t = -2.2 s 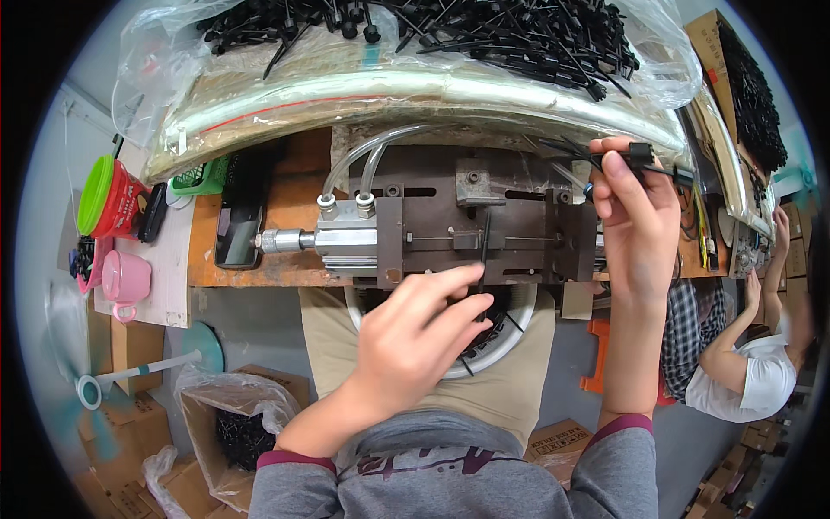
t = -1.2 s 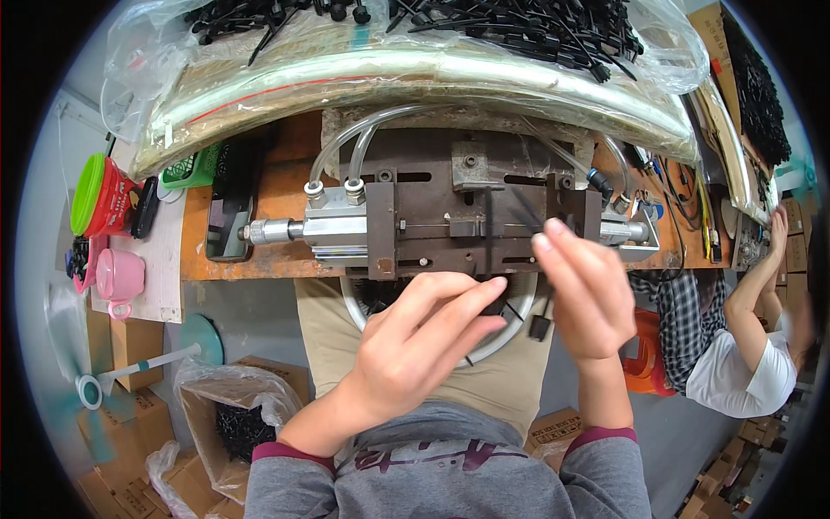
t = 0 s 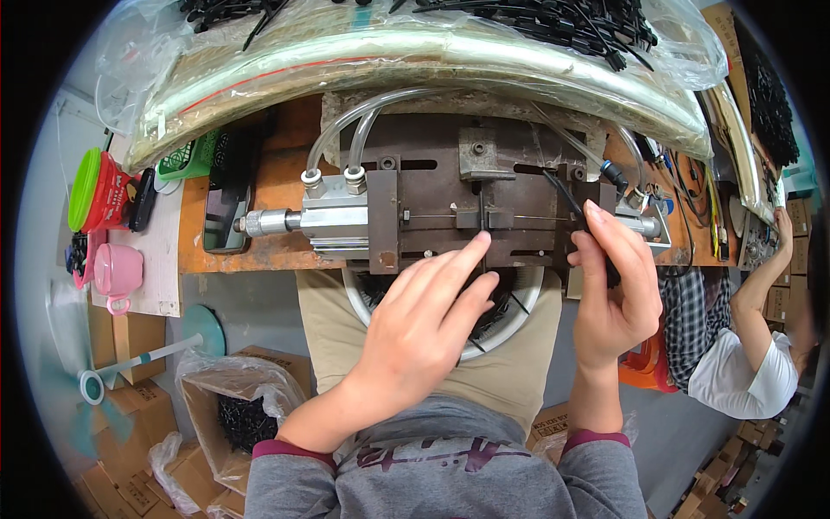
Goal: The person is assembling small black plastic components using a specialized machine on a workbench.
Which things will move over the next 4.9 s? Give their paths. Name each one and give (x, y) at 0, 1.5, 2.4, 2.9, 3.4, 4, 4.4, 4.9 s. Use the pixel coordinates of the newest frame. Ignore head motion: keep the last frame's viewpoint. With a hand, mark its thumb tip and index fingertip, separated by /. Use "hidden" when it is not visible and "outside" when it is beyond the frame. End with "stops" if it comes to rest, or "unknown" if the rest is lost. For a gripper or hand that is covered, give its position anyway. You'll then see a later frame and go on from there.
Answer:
black plastic stem: hidden (474, 292) (480, 230) hidden hidden hidden hidden hidden
black plastic stem: hidden (449, 293) (443, 255) (486, 205) (486, 201) hidden hidden hidden
bunch of black plastic stems: hidden hidden hidden (445, 4) outside (563, 34) (608, 181) (591, 266)
black plastic stem: hidden hidden hidden hidden hidden hidden (497, 267) (485, 211)
left hand: (482, 310)/(493, 279) (468, 285)/(505, 284) (450, 338)/(440, 290) (482, 293)/(483, 272) (479, 287)/(482, 269) (485, 238)/(474, 133) (476, 349)/(487, 305) (483, 292)/(486, 268)
right hand: (575, 237)/(588, 212) (494, 356)/(496, 330) (521, 197)/(533, 162) (476, 2)/(475, 2) outside (567, 38)/(550, 5) (614, 190)/(611, 150) (577, 274)/(591, 254)

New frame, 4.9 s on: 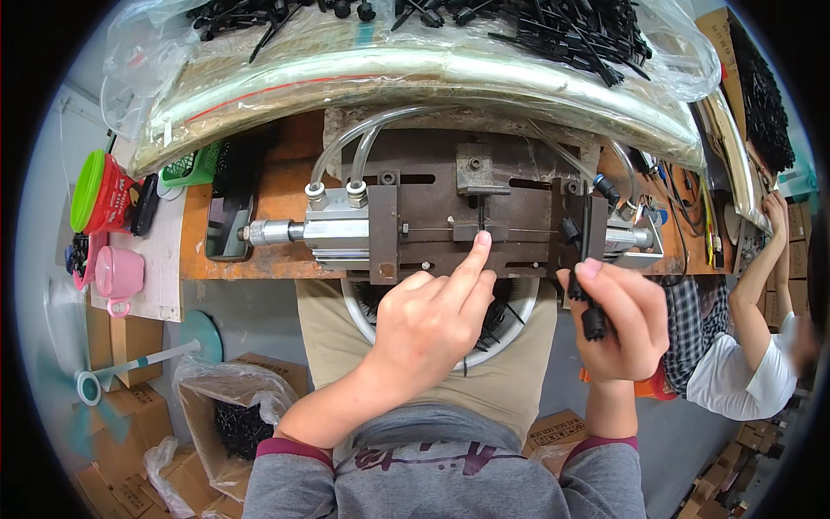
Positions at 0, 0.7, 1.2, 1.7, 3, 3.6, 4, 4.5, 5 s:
bunch of black plastic stems: (582, 275) (564, 309) (577, 307) (590, 306) hidden hidden hidden hidden hidden
black plastic stem: hidden hidden hidden hidden (481, 218) (480, 254) hidden hidden hidden
black plastic stem: hidden hidden hidden hidden (595, 317) (544, 280) (484, 226) (485, 215) hidden
black plastic stem: hidden hidden hidden hidden hidden hidden hidden (604, 83) (504, 249)
left hand: (479, 301)/(482, 278) (520, 325)/(526, 287) (501, 311)/(490, 299) (479, 304)/(481, 278) (476, 301)/(482, 279) (508, 345)/(525, 320) (482, 310)/(482, 289) (480, 299)/(480, 277) (521, 57)/(514, 35)
right hand: (570, 283)/(582, 263) (552, 302)/(557, 276) (578, 242)/(583, 214) (561, 286)/(574, 277) (561, 299)/(581, 282) (562, 251)/(554, 228) (604, 69)/(613, 55) (593, 110)/(599, 88) (500, 302)/(501, 281)

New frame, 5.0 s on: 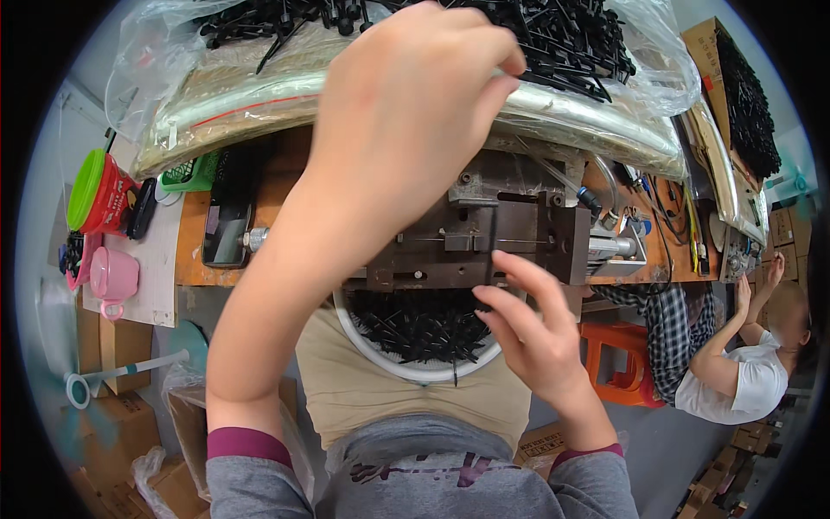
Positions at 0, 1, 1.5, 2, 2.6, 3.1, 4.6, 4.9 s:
black plastic stem: (490, 259) (469, 260) hidden hidden hidden hidden hidden hidden
bunch of black plastic stems: hidden hidden (533, 58) (510, 45) (583, 68) (511, 260) (546, 296) (559, 295)
black plastic stem: hidden hidden hidden hidden hidden hidden (486, 343) (471, 243)
left hand: (506, 79)/(501, 58) (463, 61)/(457, 47) (462, 314)/(467, 281) (462, 314)/(462, 293) (467, 311)/(465, 288) (504, 305)/(503, 267) (484, 366)/(506, 336) (460, 323)/(467, 299)
right hand: (487, 311)/(487, 290) (565, 144)/(577, 129) (552, 73)/(538, 42) (516, 58)/(508, 38) (570, 51)/(555, 65) (494, 282)/(498, 249) (514, 299)/(509, 297) (538, 302)/(537, 285)

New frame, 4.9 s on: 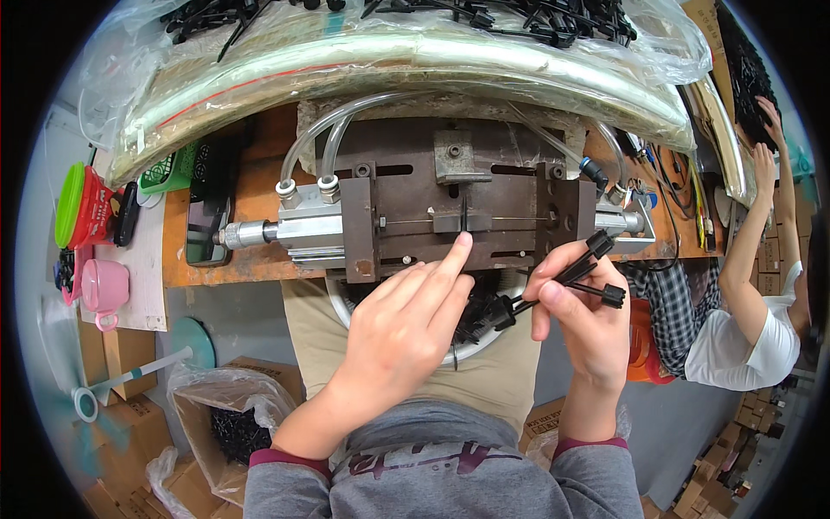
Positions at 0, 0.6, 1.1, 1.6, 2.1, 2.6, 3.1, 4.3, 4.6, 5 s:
bunch of black plastic stems: (564, 279) (571, 279) (579, 274) (601, 321) (584, 292) (580, 310) hidden hidden hidden hidden
black plastic stem: hidden (496, 327) (464, 231) (462, 215) hidden hidden hidden hidden hidden hidden
black plastic stem: hidden hidden hidden hidden (483, 257) (463, 216) hidden hidden hidden hidden
black plastic stem: hidden hidden hidden hidden hidden hidden (585, 273) (462, 213) (462, 211) hidden
left hand: (457, 309)/(463, 283) (482, 351)/(504, 323) (451, 311)/(462, 287) (457, 302)/(466, 272) (476, 336)/(486, 306) (464, 298)/(466, 271) (476, 334)/(483, 304) (457, 377)/(457, 347) (463, 384)/(464, 355) (469, 392)/(466, 373)
right hand: (541, 286)/(539, 268) (543, 287)/(539, 278) (558, 278)/(550, 250) (565, 302)/(578, 285) (565, 269)/(575, 248) (582, 284)/(588, 278) (605, 268)/(557, 238) (468, 292)/(472, 278) (470, 288)/(478, 268) (482, 5)/outside

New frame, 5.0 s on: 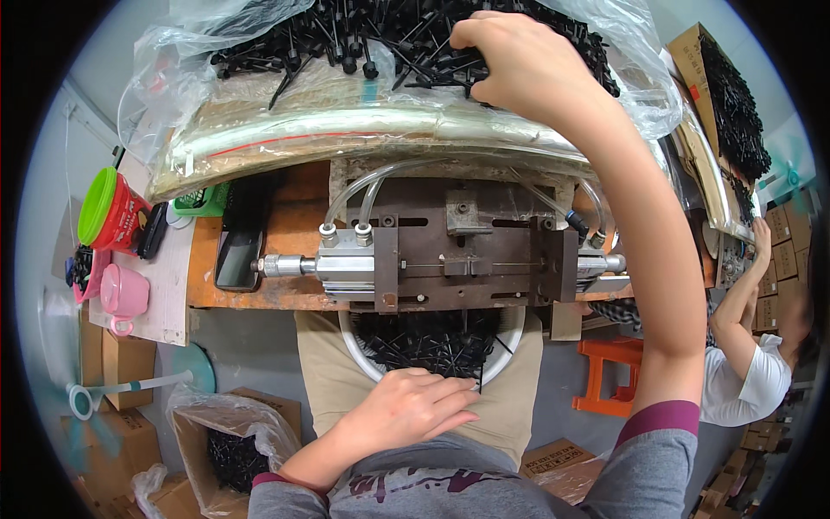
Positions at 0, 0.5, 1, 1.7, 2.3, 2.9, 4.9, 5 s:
bunch of black plastic stems: (469, 71) (468, 86) (531, 3) (601, 41) (543, 272) (582, 227) (536, 320) (529, 321)
left hand: (471, 415)/(468, 398) (462, 416)/(458, 398) (462, 416)/(457, 398) (469, 365)/(474, 341) (468, 322)/(489, 274) (450, 357)/(455, 313) (497, 362)/(497, 320) (504, 373)/(506, 327)
right hand: (488, 80)/(465, 42) (499, 86)/(466, 68) (513, 25)/(519, 21) (596, 33)/(586, 34) (540, 269)/(525, 266) (606, 208)/(584, 198) (521, 321)/(525, 295) (516, 326)/(520, 297)

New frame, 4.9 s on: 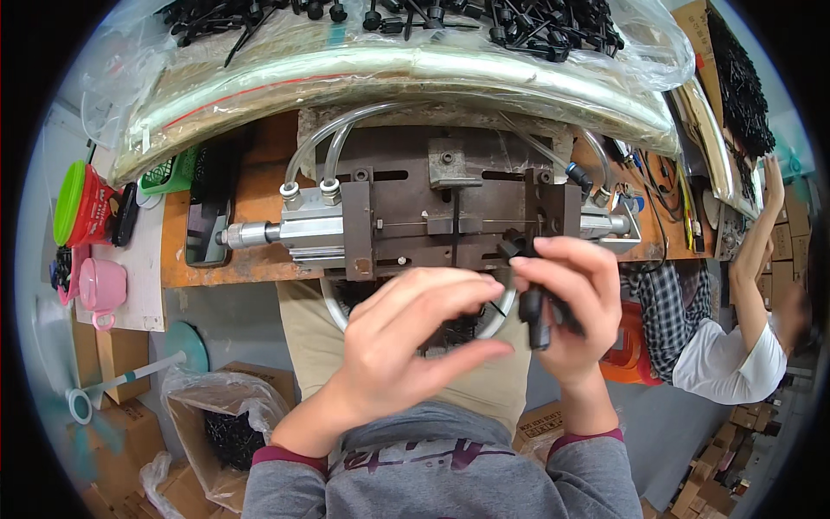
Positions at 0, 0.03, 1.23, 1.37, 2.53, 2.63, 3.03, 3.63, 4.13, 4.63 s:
bunch of black plastic stems: (534, 288) (526, 289) (546, 300) (542, 301) (559, 281) (553, 293) hidden hidden hidden hidden
black plastic stem: hidden hidden (457, 216) (466, 231) hidden hidden hidden hidden hidden hidden
black plastic stem: hidden hidden hidden hidden (455, 220) (454, 220) (454, 239) hidden hidden hidden
black plastic stem: hidden hidden hidden hidden hidden hidden (524, 294) (455, 218) (453, 254) hidden
black plastic stem: hidden hidden hidden hidden hidden hidden (538, 302) (551, 287) (499, 280) (454, 217)
left hand: (490, 335)/(490, 288) (498, 348)/(500, 297) (449, 294)/(458, 269) (455, 301)/(465, 275) (445, 298)/(457, 269) (446, 298)/(455, 270) (479, 367)/(509, 334) (445, 297)/(455, 269) (468, 340)/(486, 311) (450, 297)/(453, 270)
right hand: (516, 287)/(522, 259) (511, 293)/(516, 261) (531, 292)/(542, 270) (527, 297)/(536, 268) (558, 275)/(553, 267) (559, 275)/(549, 275) (521, 290)/(509, 291) (549, 290)/(543, 265) (502, 284)/(501, 264) (544, 298)/(543, 269)

